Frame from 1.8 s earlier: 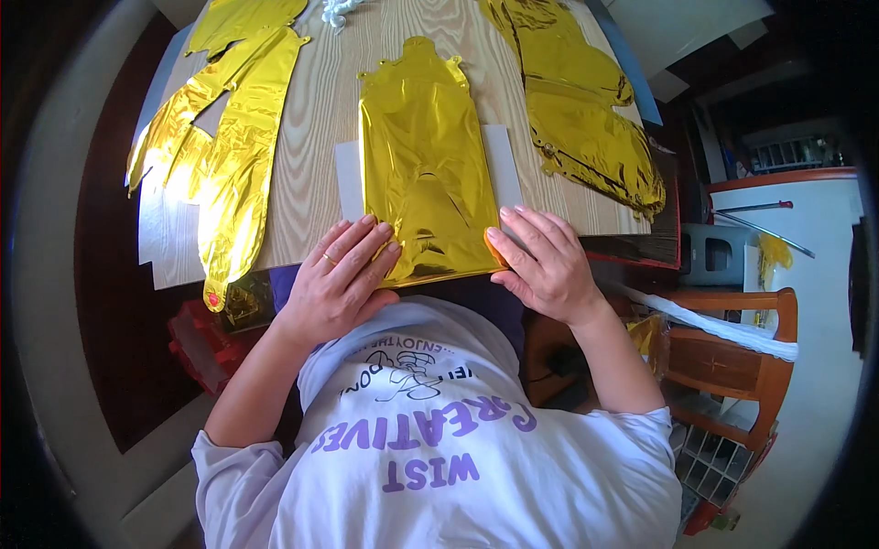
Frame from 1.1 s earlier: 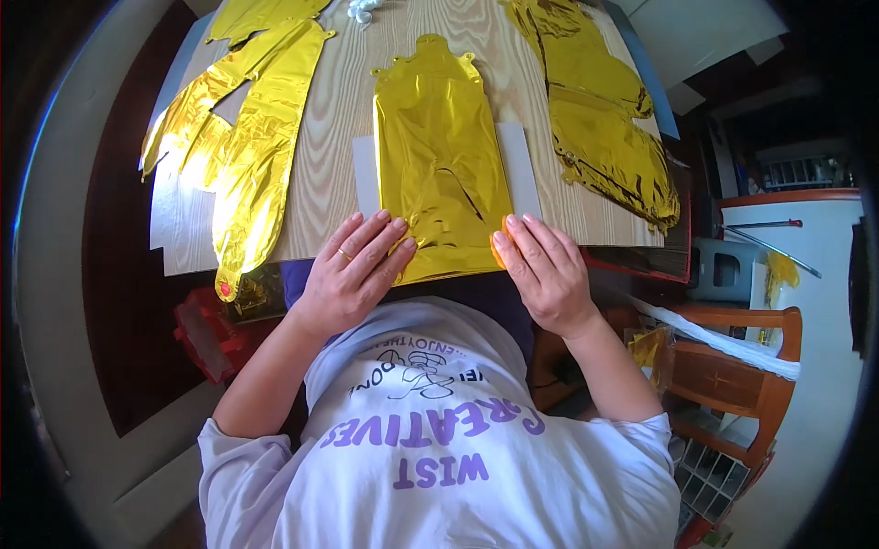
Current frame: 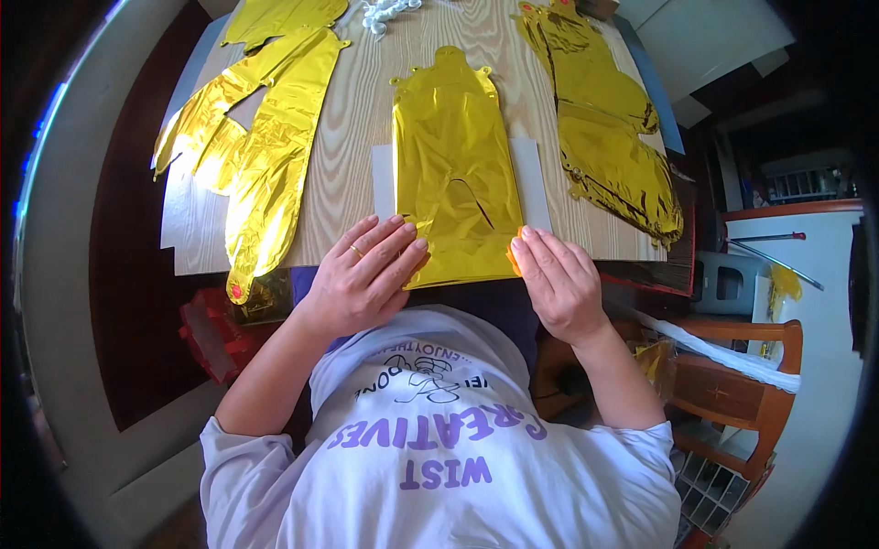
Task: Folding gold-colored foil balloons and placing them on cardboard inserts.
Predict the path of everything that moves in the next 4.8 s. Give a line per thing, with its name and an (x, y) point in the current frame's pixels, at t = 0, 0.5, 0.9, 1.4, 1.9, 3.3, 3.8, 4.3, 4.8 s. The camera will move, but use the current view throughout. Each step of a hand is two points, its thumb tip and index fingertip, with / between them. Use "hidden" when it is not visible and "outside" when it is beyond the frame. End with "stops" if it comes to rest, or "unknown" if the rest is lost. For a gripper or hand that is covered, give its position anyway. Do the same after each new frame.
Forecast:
folded gold foil balloons: (453, 169) (458, 170) (457, 173) (460, 196) (471, 198) (470, 170) (469, 168) (481, 163) (476, 168)
white cardboard insert: (460, 203) (460, 205) (459, 207) (459, 232) (468, 241) (477, 199) (480, 198) (484, 194) (477, 199)
left hand: (410, 281)/(423, 242) (416, 293)/(429, 250) (415, 298)/(425, 251) (412, 313)/(424, 276) (409, 320)/(428, 263) (422, 279)/(433, 244) (423, 280)/(437, 247) (419, 267)/(437, 235) (410, 263)/(429, 243)
right hand: (524, 264)/(519, 239) (511, 288)/(519, 243) (526, 286)/(526, 241) (530, 296)/(524, 271) (563, 286)/(547, 265) (540, 269)/(534, 235) (527, 274)/(531, 239) (535, 269)/(536, 240) (537, 264)/(536, 245)

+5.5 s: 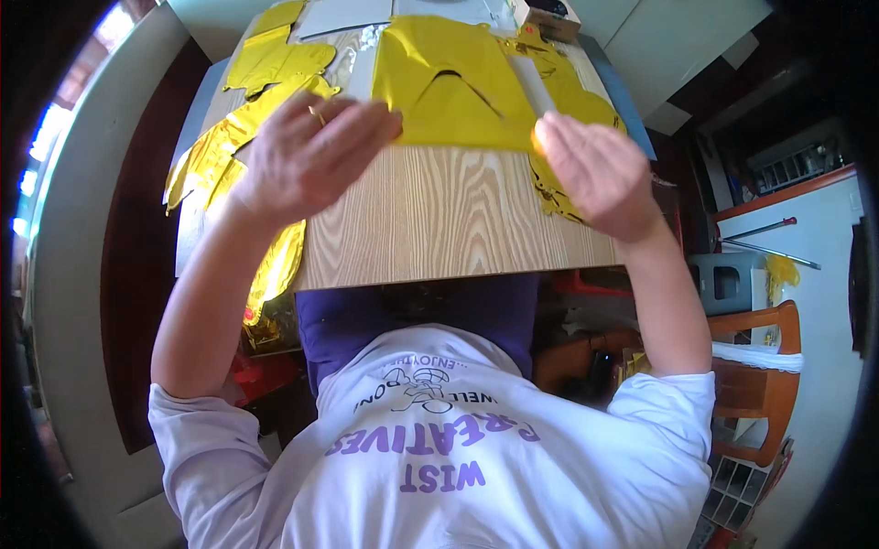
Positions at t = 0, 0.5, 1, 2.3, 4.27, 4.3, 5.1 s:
folded gold foil balloons: (446, 75) (445, 173) (441, 171) (444, 158) (446, 169) (446, 169) (454, 172)
white cardboard insert: (460, 85) (451, 202) stops
left hand: (373, 154)/(393, 130) (399, 278)/(414, 242) (395, 269)/(404, 233) (454, 227)/(444, 166) (380, 271)/(375, 219) (382, 273)/(377, 222) (430, 247)/(436, 208)
right hand: (550, 155)/(543, 134) (512, 261)/(511, 231) (432, 312)/(421, 255) (448, 302)/(429, 257) (427, 286)/(414, 253) (426, 286)/(412, 253) (425, 295)/(412, 260)

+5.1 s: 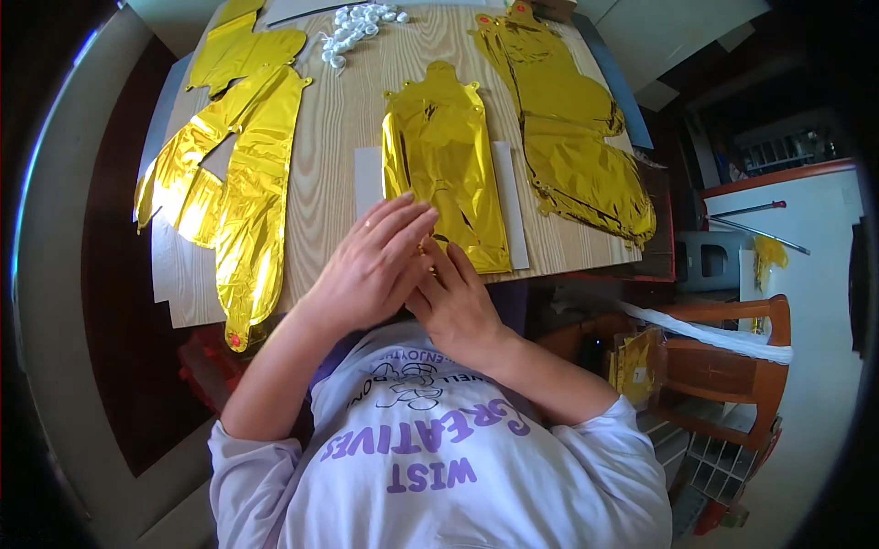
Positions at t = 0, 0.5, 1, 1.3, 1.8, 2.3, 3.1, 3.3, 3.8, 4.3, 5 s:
folded gold foil balloons: (442, 173) (448, 171) (439, 165) (438, 166) (441, 173) (441, 186) (436, 189) (432, 181) (428, 179) (432, 180) (419, 194)
white cardboard insert: (438, 207) (438, 207) (438, 207) (438, 207) (438, 207) (434, 225) (434, 231) (431, 222) (433, 221) (433, 221) (461, 204)
left hand: (420, 259)/(425, 216) (416, 186)/(422, 138) (454, 280)/(425, 202) (457, 287)/(427, 207) (455, 294)/(428, 212) (466, 320)/(451, 238) (456, 307)/(454, 242) (460, 296)/(452, 234) (466, 302)/(445, 228) (471, 305)/(455, 230) (419, 285)/(435, 246)
right hand: (416, 306)/(401, 270) (413, 309)/(394, 267) (456, 277)/(459, 218) (458, 266)/(475, 205) (543, 247)/(545, 245) (516, 276)/(511, 289) (511, 288)/(517, 302) (520, 271)/(530, 276) (441, 216)/(461, 160) (536, 203)/(545, 153) (524, 242)/(516, 253)

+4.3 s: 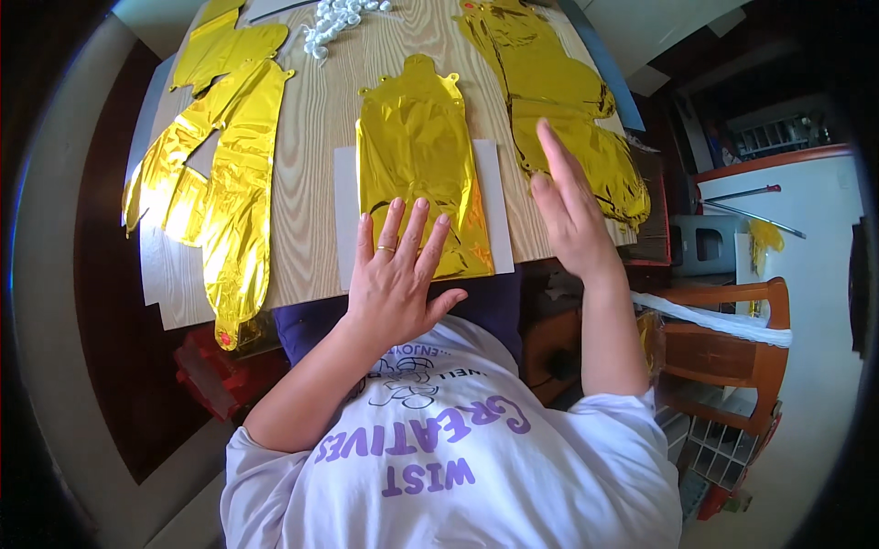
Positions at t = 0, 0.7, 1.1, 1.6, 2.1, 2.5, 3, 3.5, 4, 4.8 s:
folded gold foil balloons: (418, 167) (405, 182) (368, 159) (408, 167) (415, 178) (422, 178) (423, 171) (426, 183) (413, 179) (411, 176)
white cardboard insert: (420, 210) (448, 190) (489, 158) (421, 215) stops
left hand: (462, 293)/(442, 218) (408, 275)/(423, 235) (365, 252)/(363, 187) (431, 274)/(431, 207) (385, 266)/(386, 211) (401, 261)/(400, 205) (459, 235)/(489, 216) (411, 160)/(421, 110) (383, 296)/(382, 251) (362, 259)/(335, 211)
right hand: (524, 186)/(532, 135) (515, 228)/(507, 239) (571, 209)/(561, 211) (512, 241)/(509, 245) (448, 264)/(456, 204) (511, 251)/(520, 213) (451, 314)/(444, 268) (460, 313)/(461, 267) (498, 259)/(500, 270) (491, 245)/(488, 254)

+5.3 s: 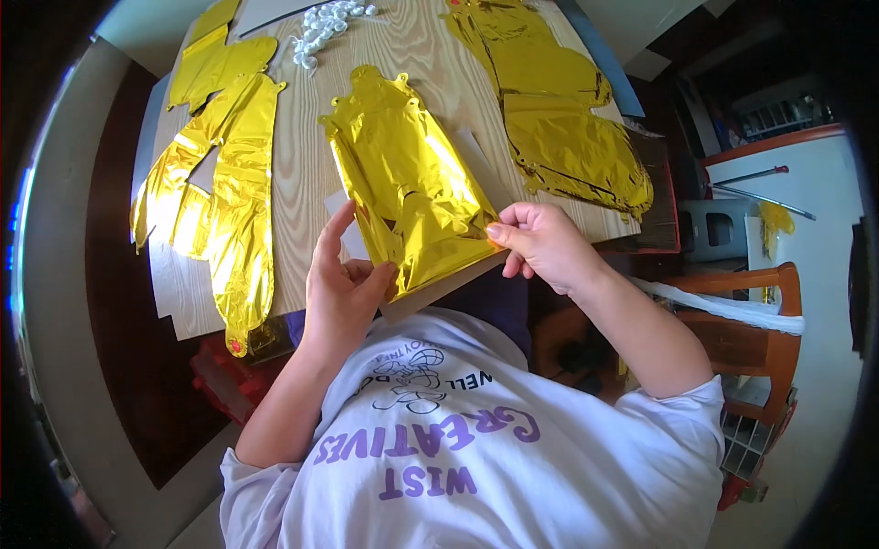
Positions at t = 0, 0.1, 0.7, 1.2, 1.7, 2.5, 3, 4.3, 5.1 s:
folded gold foil balloons: (407, 185) (405, 185) (397, 179) (402, 166) (402, 166) (402, 168) (409, 162) (411, 173) (409, 170)
left hand: (384, 267)/(350, 208) (382, 269)/(350, 210) (463, 293)/(483, 246) (473, 242)/(479, 209) (468, 239)/(478, 209) (471, 247)/(485, 218) (478, 244)/(497, 211) (401, 326)/(422, 278) (421, 321)/(434, 278)
right hand: (486, 228)/(488, 236) (488, 223)/(489, 228) (496, 220)/(502, 209) (496, 220)/(501, 207) (498, 217)/(498, 208) (500, 262)/(496, 228) (497, 276)/(497, 233) stops

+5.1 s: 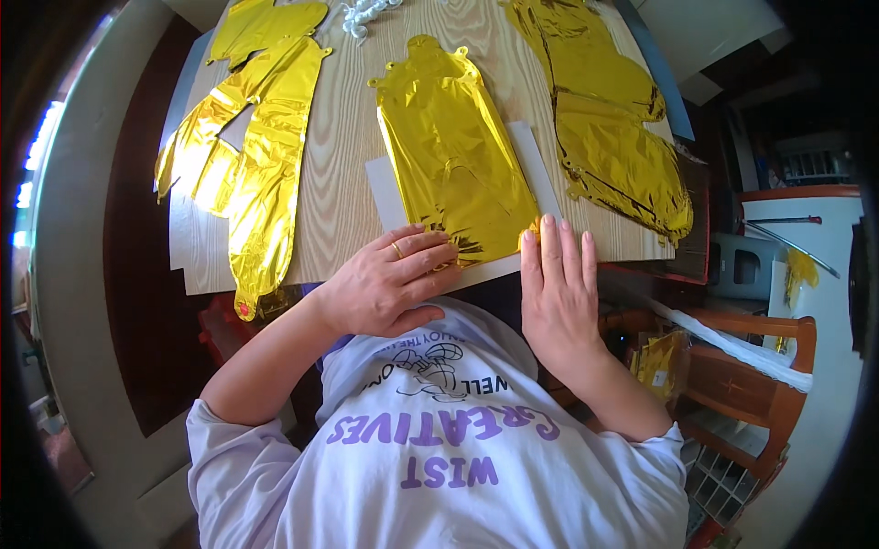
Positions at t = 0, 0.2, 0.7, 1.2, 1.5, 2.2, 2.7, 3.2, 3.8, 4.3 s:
left hand: (439, 312)/(460, 271) (439, 314)/(461, 269) (432, 312)/(452, 267) (430, 318)/(438, 282) (439, 284)/(445, 256) (420, 302)/(439, 273) (426, 175)/(440, 158) (451, 114)/(474, 83) (476, 246)/(498, 186) (447, 248)/(414, 164)
right hand: (528, 282)/(528, 230) (497, 295)/(479, 246) (506, 289)/(470, 249) (507, 290)/(469, 250) (506, 288)/(470, 250) (485, 306)/(448, 267) (484, 306)/(445, 266) (484, 304)/(442, 265) (505, 231)/(515, 175) unknown

